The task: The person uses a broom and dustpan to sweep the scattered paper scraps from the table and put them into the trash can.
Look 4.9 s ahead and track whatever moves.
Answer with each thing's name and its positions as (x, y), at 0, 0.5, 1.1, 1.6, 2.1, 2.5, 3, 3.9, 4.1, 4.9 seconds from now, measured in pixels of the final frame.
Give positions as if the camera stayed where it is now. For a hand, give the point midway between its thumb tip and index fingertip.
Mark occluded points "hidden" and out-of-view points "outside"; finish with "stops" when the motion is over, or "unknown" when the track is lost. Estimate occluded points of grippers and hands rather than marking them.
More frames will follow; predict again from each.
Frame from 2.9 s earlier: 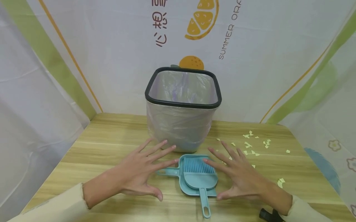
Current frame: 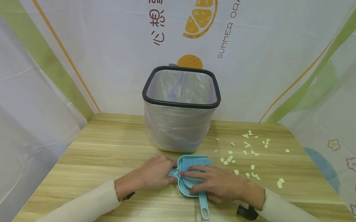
light blue hand brush: (197, 179) (196, 176) (198, 167) (204, 158) (221, 161) (221, 162) (220, 162) (243, 152) (254, 156) (294, 171)
right hand: (195, 195) (196, 193) (202, 174) (206, 165) (216, 156) (216, 156) (214, 158) (239, 146) (250, 146) (285, 162)

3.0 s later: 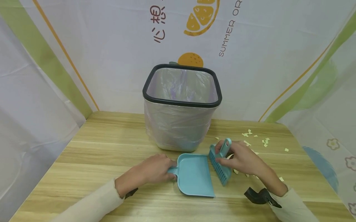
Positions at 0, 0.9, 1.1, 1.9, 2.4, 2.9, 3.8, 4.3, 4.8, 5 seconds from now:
light blue hand brush: (221, 162) (243, 151) (254, 155) (293, 171) (267, 165) (246, 159) (240, 140) (226, 133) (222, 138) (222, 141)
right hand: (214, 157) (239, 145) (250, 145) (285, 161) (260, 158) (237, 154) (233, 137) (224, 138) (223, 142) (224, 145)

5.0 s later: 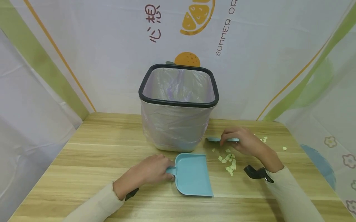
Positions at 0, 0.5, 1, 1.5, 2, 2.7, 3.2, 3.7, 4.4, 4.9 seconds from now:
light blue hand brush: (220, 141) (226, 155) (240, 150) (242, 158) (236, 159) (238, 165) (232, 151) (224, 161) (238, 166) (233, 166)
bunch of yellow paper scraps: (229, 162) (230, 163) (231, 166) (231, 166) (228, 167) (226, 167) (223, 167) stops
right hand: (223, 145) (230, 159) (237, 156) (235, 158) (231, 158) (230, 157) (226, 150) (227, 165) (228, 158) (222, 158)

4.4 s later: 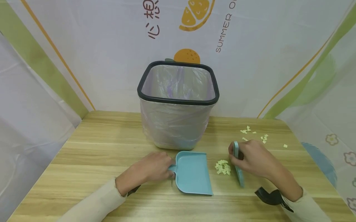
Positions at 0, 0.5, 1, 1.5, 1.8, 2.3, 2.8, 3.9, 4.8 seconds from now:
light blue hand brush: (238, 165) (233, 164) (225, 162) (211, 163) (209, 160) (212, 164) (202, 165) (220, 163) (220, 163)
bunch of yellow paper scraps: (223, 168) (223, 167) (217, 169) (204, 169) (197, 170) (197, 170) (195, 170) (187, 171) (187, 173)
right hand: (228, 156) (222, 156) (216, 157) (204, 155) (204, 151) (205, 156) (194, 155) (214, 152) (215, 152)

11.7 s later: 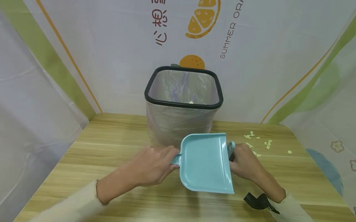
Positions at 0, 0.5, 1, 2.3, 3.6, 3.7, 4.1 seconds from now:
light blue dustpan: (204, 163) (195, 171) (192, 172) stops
light blue hand brush: (230, 150) (224, 166) (224, 166) (223, 166) (285, 143) (290, 136) (286, 137)
left hand: (175, 160) (171, 169) (169, 170) (170, 173) stops
right hand: (220, 158) (220, 156) (219, 156) (219, 155) (279, 134) (283, 135) (281, 138)

